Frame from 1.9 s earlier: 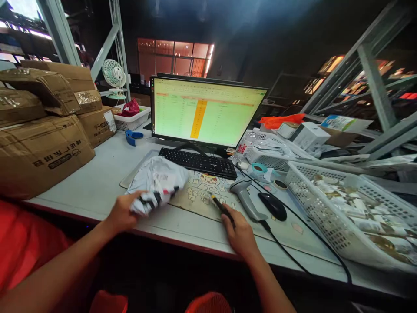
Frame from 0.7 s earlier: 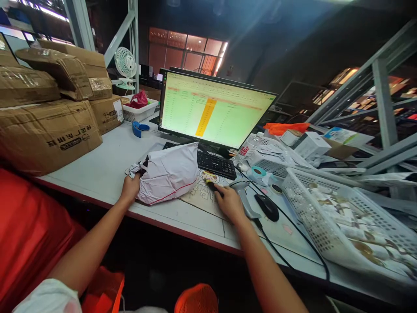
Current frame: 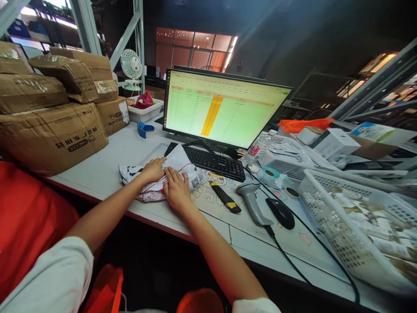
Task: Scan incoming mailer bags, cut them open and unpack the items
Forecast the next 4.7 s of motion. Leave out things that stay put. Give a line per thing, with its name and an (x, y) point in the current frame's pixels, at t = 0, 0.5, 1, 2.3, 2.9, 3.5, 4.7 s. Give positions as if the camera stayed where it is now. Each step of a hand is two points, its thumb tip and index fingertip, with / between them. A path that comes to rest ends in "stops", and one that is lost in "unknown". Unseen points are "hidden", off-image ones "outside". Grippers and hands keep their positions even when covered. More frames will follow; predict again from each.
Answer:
white plastic mailer bag with red print: (162, 177) (159, 175) (163, 179) (165, 187) (164, 186) (161, 187) (145, 183)
black and yellow utility knife: (225, 197) (225, 197) (225, 197) (233, 175) (256, 162) (224, 205) (224, 205)
pale yellow garment in a frosted bag: hidden hidden (168, 173) (168, 174) (172, 169) (177, 171) (153, 172)
left hand: (169, 167)/(168, 159) (171, 166)/(161, 170) (162, 151)/(160, 156) (152, 161)/(157, 165) (160, 165)/(159, 165) (175, 180)/(176, 169) (145, 143)/(146, 138)
right hand: (164, 180)/(164, 168) (163, 177)/(168, 179) (159, 193)/(162, 198) (232, 182)/(233, 176) (250, 165)/(257, 164) (177, 191)/(171, 183) (161, 230)/(162, 236)

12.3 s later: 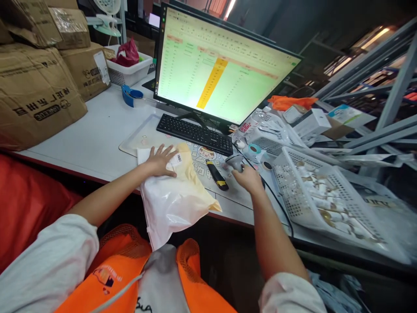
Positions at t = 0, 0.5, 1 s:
gray handheld barcode scanner: (238, 165) (205, 152) (239, 165)
left hand: (176, 175)/(178, 151) (178, 176)/(175, 149) (174, 157)/(172, 147)
right hand: (233, 171)/(237, 170) (207, 162)/(211, 164) (235, 167)/(239, 166)

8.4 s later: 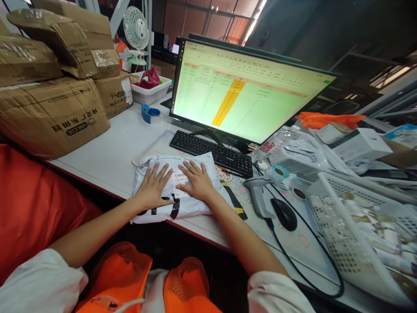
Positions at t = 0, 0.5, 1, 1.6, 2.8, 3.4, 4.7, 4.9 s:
gray handheld barcode scanner: (259, 196) (259, 196) (256, 193) (258, 179) (264, 188) (267, 203) stops
right hand: (177, 187)/(178, 167) (185, 184)/(191, 164) (252, 185)/(259, 182) (247, 183)/(253, 189) (254, 191)/(263, 193) (238, 169)/(237, 162) (229, 170)/(229, 162) (226, 185)/(226, 179)

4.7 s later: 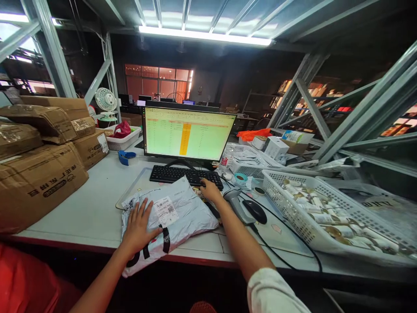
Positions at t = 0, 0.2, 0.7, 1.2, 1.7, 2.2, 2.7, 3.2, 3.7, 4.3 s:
white plastic mailer bag with red print: (166, 218) (167, 221) (158, 208) (157, 227) (150, 221) (149, 231) (151, 238) (149, 240) (148, 240) (145, 247)
black and yellow utility knife: (212, 209) (214, 207) (212, 204) (217, 197) (224, 196) (223, 222) stops
left hand: (156, 223)/(151, 202) (158, 229)/(160, 214) (134, 202)/(138, 199) (143, 192)/(142, 196) (136, 190)/(134, 193) (156, 207)/(153, 200) (146, 194)/(146, 195) (140, 187)/(139, 188) (141, 180)/(144, 177) (157, 225)/(150, 198)
right hand: (202, 187)/(201, 181) (204, 200)/(203, 196) (207, 206)/(208, 201) (211, 196)/(208, 190) (216, 197)/(218, 198) (198, 211)/(196, 202) (153, 219)/(154, 221) (174, 262)/(183, 276) (172, 253)/(176, 264) (172, 250)/(176, 262)

